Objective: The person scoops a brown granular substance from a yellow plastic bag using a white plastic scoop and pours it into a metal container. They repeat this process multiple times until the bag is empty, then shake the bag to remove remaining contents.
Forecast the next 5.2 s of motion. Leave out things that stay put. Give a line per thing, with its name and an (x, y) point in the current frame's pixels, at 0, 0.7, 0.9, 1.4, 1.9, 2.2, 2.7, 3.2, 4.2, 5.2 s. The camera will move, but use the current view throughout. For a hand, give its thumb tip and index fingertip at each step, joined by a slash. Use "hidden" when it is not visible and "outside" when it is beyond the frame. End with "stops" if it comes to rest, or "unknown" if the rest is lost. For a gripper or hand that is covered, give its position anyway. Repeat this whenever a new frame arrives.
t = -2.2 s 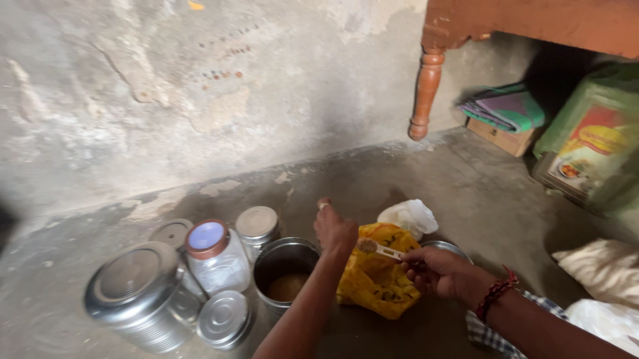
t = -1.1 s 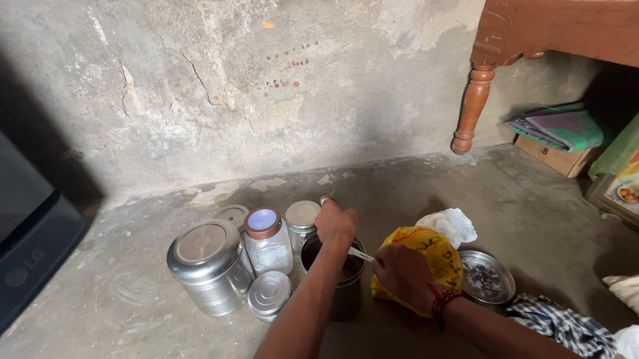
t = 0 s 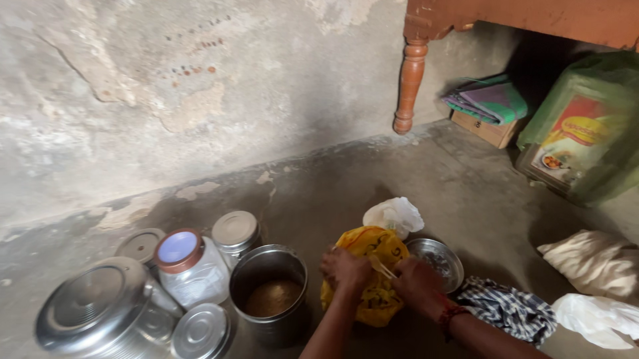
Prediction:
white plastic scoop: (382, 267) (364, 281) (368, 281) (386, 274) (329, 258) (269, 281) (264, 297) (365, 263) (366, 280) (356, 257)
yellow plastic bag: (367, 275) (373, 270) (375, 269) (369, 281) (369, 281) (369, 281) (369, 281) (369, 281) (373, 269) (356, 315)
left hand: (371, 256)/(328, 248) (354, 273)/(334, 266) (359, 273)/(335, 261) (346, 248)/(320, 227) (273, 214)/(254, 202) (244, 225)/(229, 217) (260, 234)/(249, 225) (339, 240)/(326, 222) (345, 262)/(338, 259) (310, 215)/(292, 200)
right hand: (393, 278)/(395, 277) (372, 287)/(372, 282) (378, 285)/(376, 289) (400, 281)/(398, 284) (353, 267)/(355, 269) (289, 284)/(293, 281) (281, 304)/(286, 299) (382, 270)/(388, 271) (370, 284)/(371, 288) (374, 268)/(374, 271)

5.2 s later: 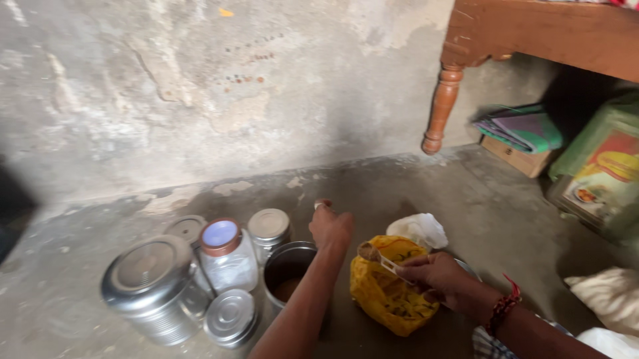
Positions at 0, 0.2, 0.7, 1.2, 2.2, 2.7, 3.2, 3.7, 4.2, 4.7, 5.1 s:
white plastic scoop: (381, 259) (339, 261) (304, 276) (334, 264) (406, 283) (402, 291) (415, 285) (398, 260) (316, 276) (337, 261) (354, 249)
yellow plastic bag: (393, 285) (393, 285) (393, 285) (393, 285) (402, 277) (403, 274) (401, 285) stops
left hand: (344, 218)/(328, 204) (313, 218)/(296, 205) (296, 224)/(283, 213) (315, 225)/(302, 214) (383, 277)/(357, 283) (383, 276)/(379, 279) (382, 263)/(355, 253) (355, 220)/(330, 205) (300, 219)/(277, 209) (309, 225)/(290, 214) (335, 227)/(315, 213)
right hand: (398, 271)/(398, 274) (356, 270)/(358, 275) (320, 279)/(324, 278) (350, 268)/(352, 265) (421, 285)/(419, 282) (407, 292)/(406, 292) (426, 288)/(425, 290) (419, 264)/(420, 265) (331, 272)/(333, 269) (325, 296)/(318, 290) (376, 250)/(378, 247)

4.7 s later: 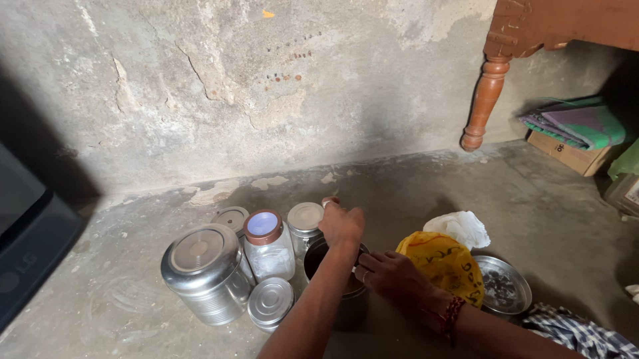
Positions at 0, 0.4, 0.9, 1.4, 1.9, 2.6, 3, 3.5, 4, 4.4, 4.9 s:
white plastic scoop: (381, 247) (398, 237) (454, 273) (445, 275) (439, 286) (441, 258) (377, 256) (361, 271) (385, 264) (461, 256) (454, 279)
left hand: (354, 212)/(335, 201) (378, 215)/(358, 201) (436, 254)/(404, 236) (421, 277)/(396, 271) (430, 277)/(409, 263) (418, 222)/(400, 197) (368, 205)/(349, 185) (366, 215)/(345, 198) (380, 220)/(360, 201) (423, 232)/(402, 211) (429, 274)/(389, 257)
right hand: (368, 280)/(361, 274) (421, 240)/(423, 237) (468, 280)/(466, 277) (457, 279)/(454, 277) (452, 291)/(449, 290) (467, 270)/(463, 267) (395, 260)/(392, 255) (379, 281)/(368, 272) (398, 268)/(389, 261) (484, 266)/(483, 260) (469, 280)/(465, 276)

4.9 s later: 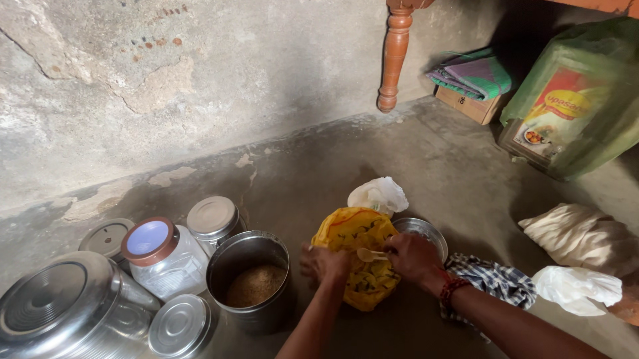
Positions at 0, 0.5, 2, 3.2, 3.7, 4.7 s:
white plastic scoop: (373, 255) (362, 271) (247, 276) (368, 253) (356, 262) (325, 239)
yellow plastic bag: (359, 257) (362, 256) (367, 261) (367, 261) (362, 257) (362, 270)
left hand: (348, 256)/(305, 245) (344, 257)/(315, 261) (222, 206)/(185, 190) (343, 238)/(307, 235) (340, 242)/(334, 251) (291, 190)/(257, 178)
right hand: (388, 254)/(385, 250) (378, 275)/(374, 268) (271, 277)/(263, 267) (380, 252)/(379, 246) (362, 266)/(360, 259) (353, 244)/(348, 240)

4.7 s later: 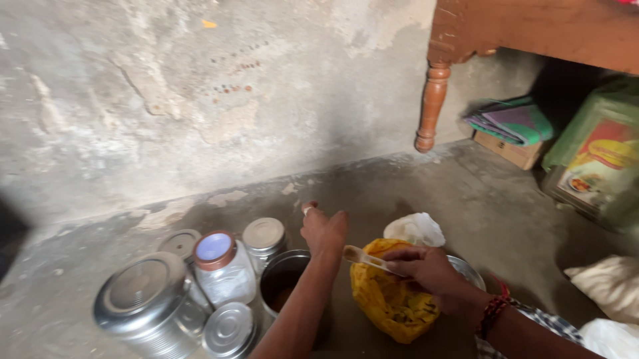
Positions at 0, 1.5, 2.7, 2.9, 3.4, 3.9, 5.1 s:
white plastic scoop: (365, 258) (384, 269) (403, 266) (405, 264) (417, 267) (416, 263) (406, 244)
yellow plastic bag: (395, 291) (395, 291) (410, 271) (410, 270) (403, 271) (406, 264) (399, 244)
left hand: (342, 215)/(314, 204) (358, 238)/(335, 221) (382, 249)/(380, 241) (390, 245)/(389, 237) (372, 244)/(375, 238) (376, 257)/(372, 241) (371, 234)/(367, 224)
right hand: (390, 265)/(386, 261) (403, 283)/(395, 274) (414, 282)/(411, 277) (415, 278)/(413, 274) (424, 277)/(420, 281) (420, 264)/(417, 265) (410, 254)/(406, 257)

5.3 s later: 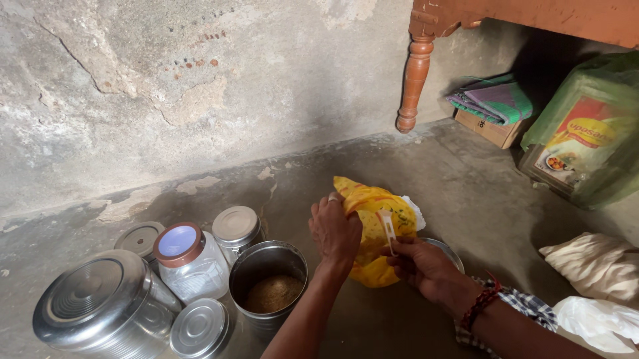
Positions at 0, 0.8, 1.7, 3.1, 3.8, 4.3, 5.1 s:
white plastic scoop: (388, 228) hidden (390, 256) (376, 269) (387, 261) (356, 270) (274, 294)
yellow plastic bag: (377, 233) (382, 239) (398, 241) (395, 258) (390, 264) stops
left hand: (346, 214)/(343, 201) (373, 224)/(358, 203) (357, 223)/(362, 212) (358, 258)/(353, 249) (360, 238)/(340, 205) (317, 209)/(306, 196) (276, 224)/(273, 215)
right hand: (393, 240)/(390, 241) (379, 262)/(376, 260) (399, 258)/(398, 262) (383, 270)/(380, 272) (404, 270)/(397, 269) (386, 279)/(383, 279) (309, 311)/(288, 293)

